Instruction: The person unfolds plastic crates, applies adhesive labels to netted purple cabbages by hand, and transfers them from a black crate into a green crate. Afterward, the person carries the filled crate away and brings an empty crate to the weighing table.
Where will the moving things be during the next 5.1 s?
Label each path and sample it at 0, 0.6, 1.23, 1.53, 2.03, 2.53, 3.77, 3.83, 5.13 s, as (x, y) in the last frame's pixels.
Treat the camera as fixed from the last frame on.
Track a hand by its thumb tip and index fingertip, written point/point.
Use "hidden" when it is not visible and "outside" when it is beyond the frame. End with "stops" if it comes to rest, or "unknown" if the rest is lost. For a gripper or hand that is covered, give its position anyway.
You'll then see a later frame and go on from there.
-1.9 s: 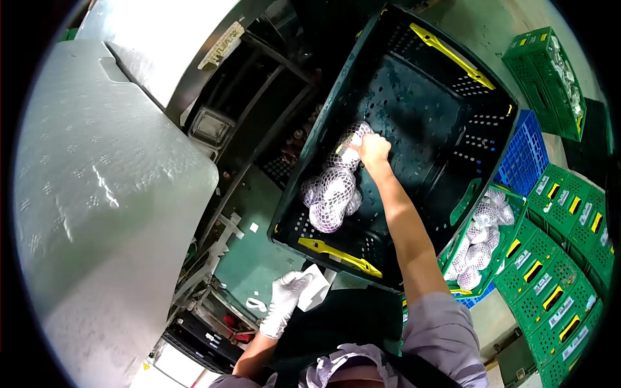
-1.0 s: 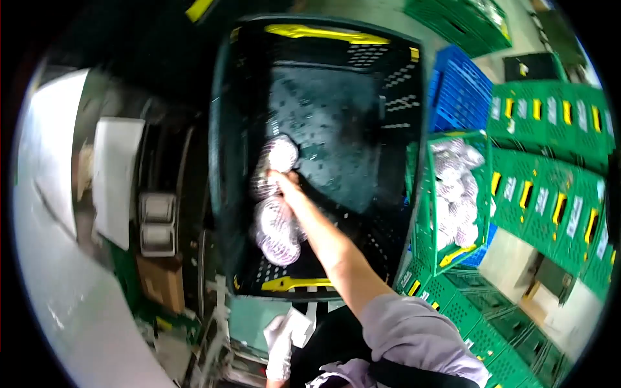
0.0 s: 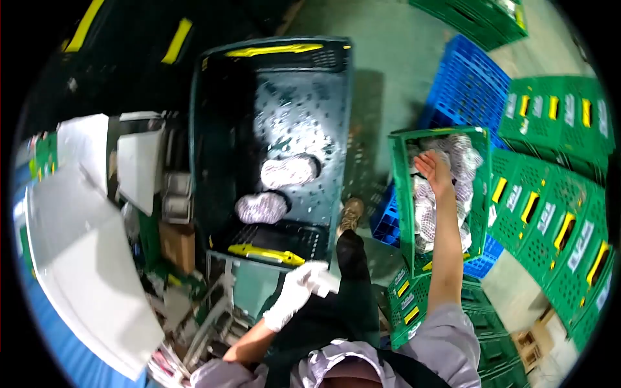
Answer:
white label backing strip: (324, 281) (278, 281) (235, 318) (235, 318) (235, 318) (235, 318) hidden hidden hidden
strip of adhesive labels: hidden hidden (132, 349) (132, 337) (124, 345) outside (190, 340) (183, 332) (232, 302)
left hand: (316, 278)/(322, 267) (260, 305)/(263, 303) (159, 349)/(155, 349) (135, 327)/(127, 326) (127, 338)/(121, 336) (226, 372)/(211, 366) (219, 309)/(221, 301) (214, 301)/(217, 294) (241, 306)/(241, 287)
right hand: (433, 153)/(424, 156) (291, 271)/(291, 266) (248, 322)/(251, 315) (261, 323)/(267, 315) (257, 340)/(264, 333) (226, 358)/(225, 352) (238, 325)/(243, 317) (232, 325)/(233, 320) (265, 157)/(267, 159)

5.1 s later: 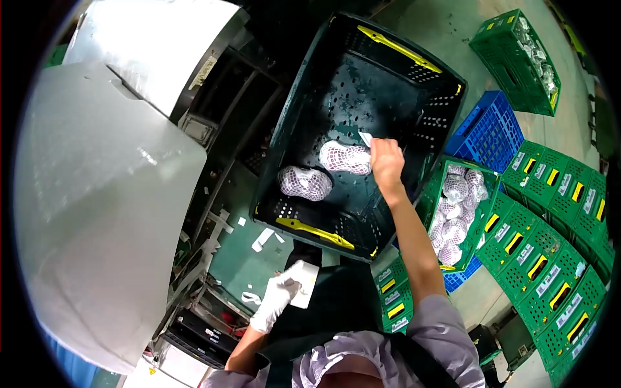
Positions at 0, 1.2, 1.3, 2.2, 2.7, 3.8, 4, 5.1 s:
netted purple cabbage pack: (346, 158) (352, 190) (387, 210) hidden hidden hidden hidden hidden
netted purple cabbage pack: (305, 182) (305, 182) (305, 182) (305, 182) (300, 182) (399, 229) (457, 243) hidden
strip of adhesive labels: (302, 283) (352, 257) (367, 256) (389, 241) (277, 244) (326, 264) (387, 271) (579, 180)
left hand: (296, 287)/(299, 265) (333, 255)/(331, 251) (348, 249)/(348, 245) (364, 248)/(358, 250) (277, 248)/(276, 247) (304, 252)/(308, 248) (364, 256)/(362, 254) (560, 149)/(556, 147)
right hand: (374, 144)/(374, 146) (355, 200)/(352, 179) (394, 224)/(391, 196) (383, 245)/(386, 241) (302, 186)/(306, 176) (402, 240)/(402, 214) (457, 249)/(458, 238) (550, 162)/(547, 159)

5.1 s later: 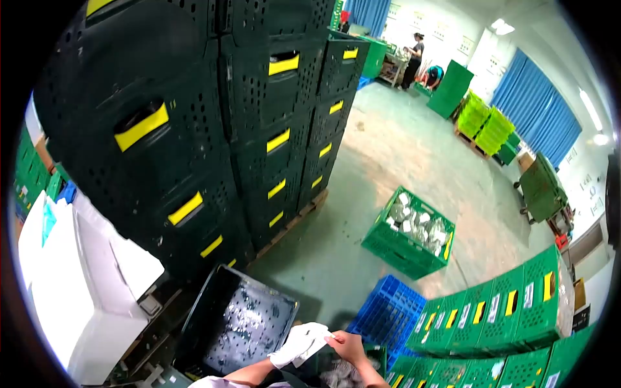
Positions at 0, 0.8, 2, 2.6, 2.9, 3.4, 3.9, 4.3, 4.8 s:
netted purple cabbage pack: hidden hidden (321, 46) (321, 46) (313, 54) (322, 31) (350, 72) (347, 294) (374, 378)
strip of adhesive labels: (312, 345) (327, 220) (345, 76) (340, 82) (345, 86) (346, 100) (350, 155) (409, 300) (419, 307)
small printed adhesive label: hidden (351, 183) (339, 31) (319, 46) (316, 53) (324, 110) (335, 205) (342, 291) (380, 380)
left hand: (319, 330)/(323, 328) (323, 216)/(322, 217) (338, 71)/(338, 70) (336, 76)/(334, 80) (341, 81)/(341, 78) (355, 100)/(349, 100) (360, 159)/(354, 160) (414, 301)/(408, 305) (430, 313)/(425, 318)
right hand: (326, 338)/(330, 336) (362, 181)/(362, 180) (343, 28)/(344, 30) (319, 49)/(308, 40) (322, 56)/(303, 50) (325, 44)/(310, 42) (355, 75)/(334, 77) (354, 289)/(344, 299) (384, 372)/(366, 378)

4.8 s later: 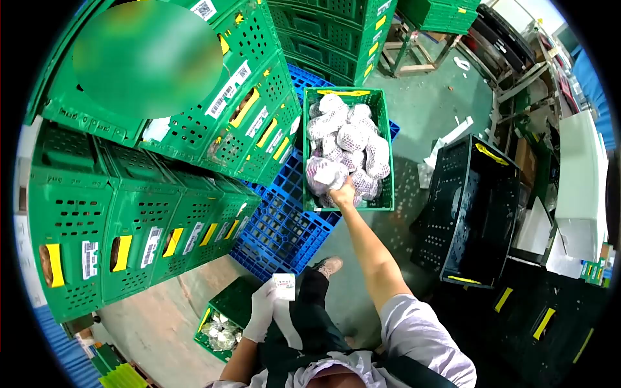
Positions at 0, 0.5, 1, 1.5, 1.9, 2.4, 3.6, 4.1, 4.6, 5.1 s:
netted purple cabbage pack: (326, 176) (322, 164) stops
netted purple cabbage pack: hidden hidden hidden hidden hidden hidden hidden (434, 369) (417, 165) (359, 96)
strip of adhesive labels: (283, 291) (374, 326) outside outside outside (356, 337) stops
left hand: (277, 291)/(281, 281) (388, 332)/(396, 321) outside outside outside outside outside (351, 341)/(353, 330) (288, 297)/(287, 295) (354, 253)/(348, 253)
right hand: (325, 190)/(344, 181) (388, 318)/(387, 313) outside unknown

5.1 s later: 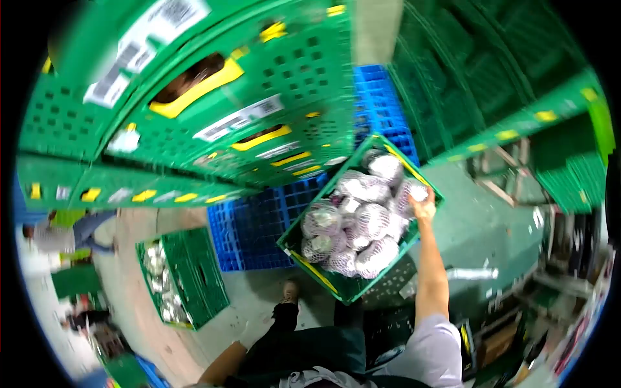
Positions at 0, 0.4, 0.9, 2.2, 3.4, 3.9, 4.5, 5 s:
green crate with yellow handles: (361, 219) (363, 220) (364, 219) (265, 271) (257, 298) (225, 305) (186, 313) (179, 315)
netted purple cabbage pack: (411, 198) (225, 269) stops
left hand: (274, 320)/(272, 314) (311, 260)/(303, 269) (306, 256)/(312, 265) (225, 297)/(231, 301) (206, 327)/(213, 331) (186, 348)/(194, 350) (175, 354)/(181, 355) (175, 358)/(182, 359)
right hand: (408, 197)/(429, 187) (412, 161)/(419, 150) (418, 164)/(424, 156) (272, 234)/(276, 225) (292, 254)/(299, 246) (261, 250)/(270, 244) (187, 276)/(189, 275) (162, 271)/(163, 268)

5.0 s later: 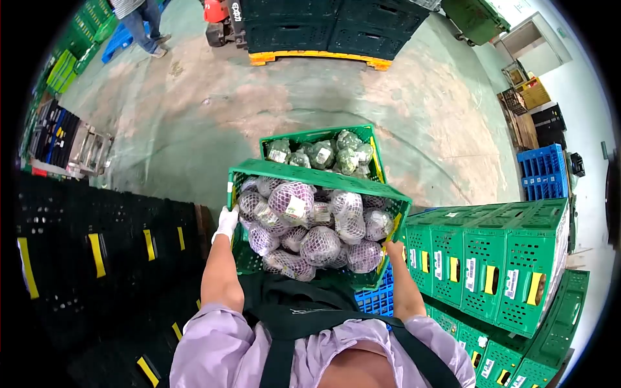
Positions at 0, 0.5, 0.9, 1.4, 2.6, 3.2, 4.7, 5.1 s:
green crate with yellow handles: (312, 225) (328, 177) (326, 150) (328, 150) hidden hidden hidden hidden
left hand: (237, 205)/(232, 207) (249, 164)/(246, 177) (253, 145)/(252, 159) (254, 149)/(252, 164) (396, 323)/(395, 323) (392, 341)/(392, 338) outside outside
right hand: (384, 242)/(386, 244) (399, 176)/(404, 179) (392, 140)/(395, 144) (390, 144)/(397, 143) (316, 359)/(306, 351) outside outside outside

